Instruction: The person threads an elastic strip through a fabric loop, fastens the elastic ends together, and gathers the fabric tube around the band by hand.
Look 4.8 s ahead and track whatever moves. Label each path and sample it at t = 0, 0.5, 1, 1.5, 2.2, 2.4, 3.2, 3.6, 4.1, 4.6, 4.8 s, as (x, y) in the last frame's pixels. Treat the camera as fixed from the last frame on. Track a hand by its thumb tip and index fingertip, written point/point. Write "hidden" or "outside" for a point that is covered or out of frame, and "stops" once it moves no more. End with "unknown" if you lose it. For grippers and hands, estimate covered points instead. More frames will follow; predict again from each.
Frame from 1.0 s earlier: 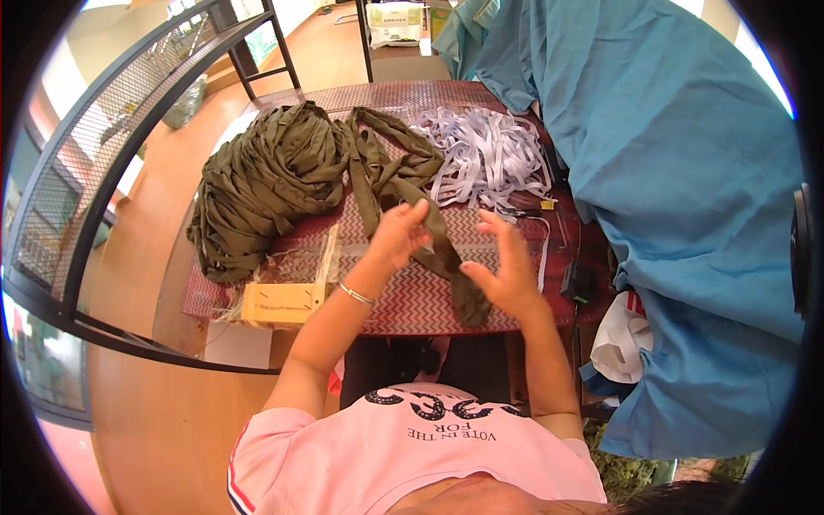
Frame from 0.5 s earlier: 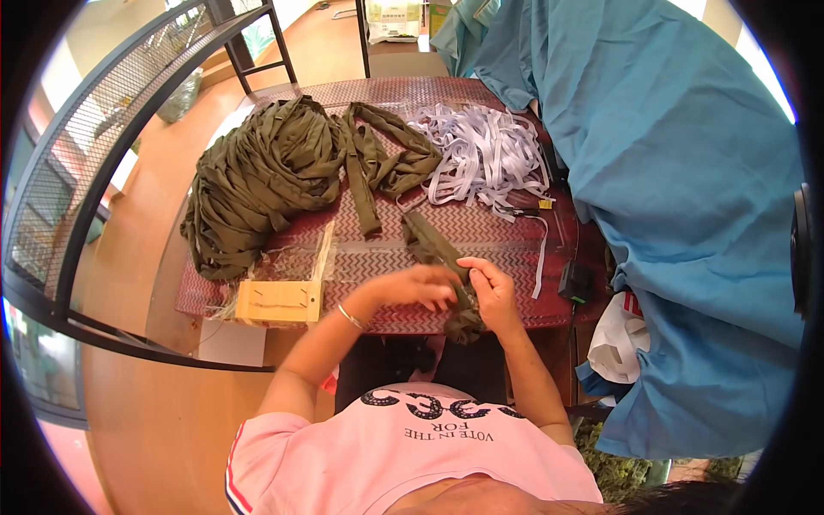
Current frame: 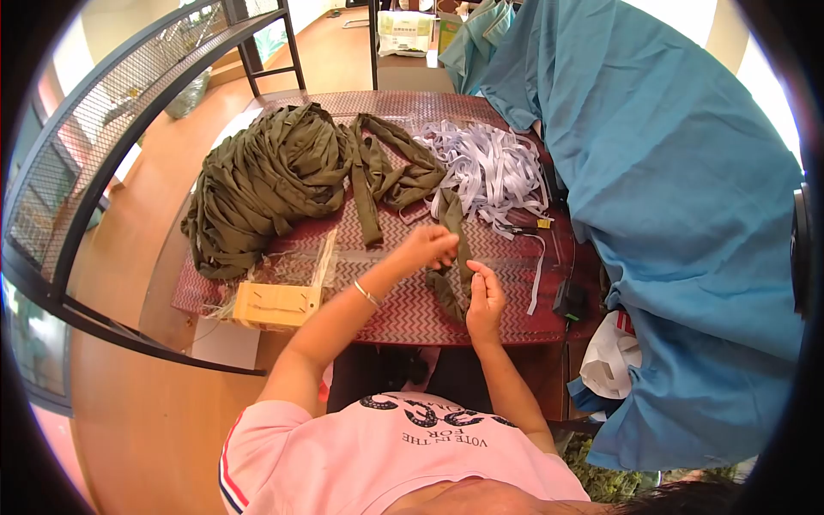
olive green fabric tube: (456, 257) (454, 268) (453, 271) (447, 254) (446, 262) (443, 259) (449, 272) (450, 290) (451, 290) (438, 260) (435, 261)
left hand: (453, 234)/(452, 246) (467, 285)/(467, 291) (459, 273)/(460, 278) (412, 210)/(412, 216) (438, 244)/(440, 248) (455, 267)/(458, 274) (452, 268)/(452, 278) (438, 274)/(439, 285) (441, 279)/(444, 286) (403, 229)/(410, 233) (406, 229)/(413, 236)
right hand: (477, 275)/(471, 263) (475, 288)/(470, 284) (478, 289)/(481, 283) (478, 304)/(486, 289) (462, 290)/(477, 257) (462, 281)/(467, 256) (464, 288)/(465, 270) (475, 307)/(471, 317) (468, 314)/(473, 326) (469, 303)/(480, 295) (464, 311)/(473, 294)

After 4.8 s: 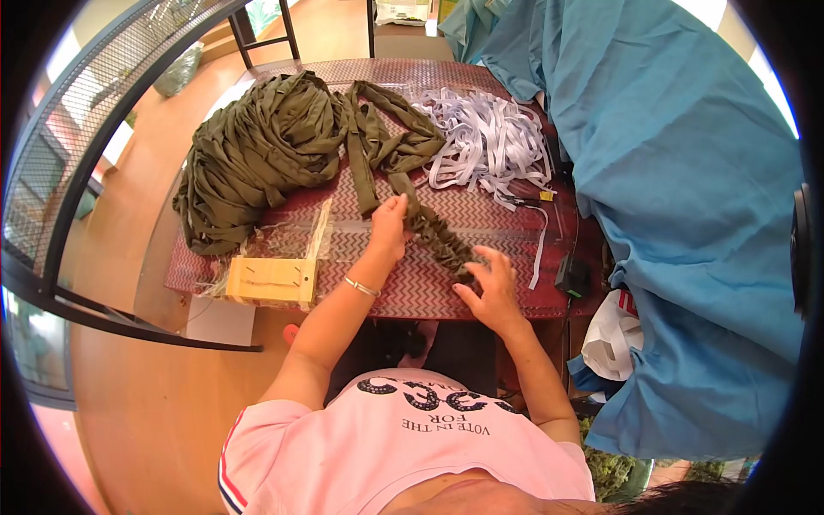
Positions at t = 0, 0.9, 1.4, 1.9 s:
olive green fabric tube: (435, 232) (447, 267) (444, 274) (446, 273)
left hand: (404, 198)/(411, 205) (428, 249)/(434, 263) (423, 247)/(443, 259) (434, 261)/(440, 262)
right hand: (465, 284)/(474, 267) (460, 283)/(461, 274) (457, 295)/(457, 276) (456, 301)/(461, 276)

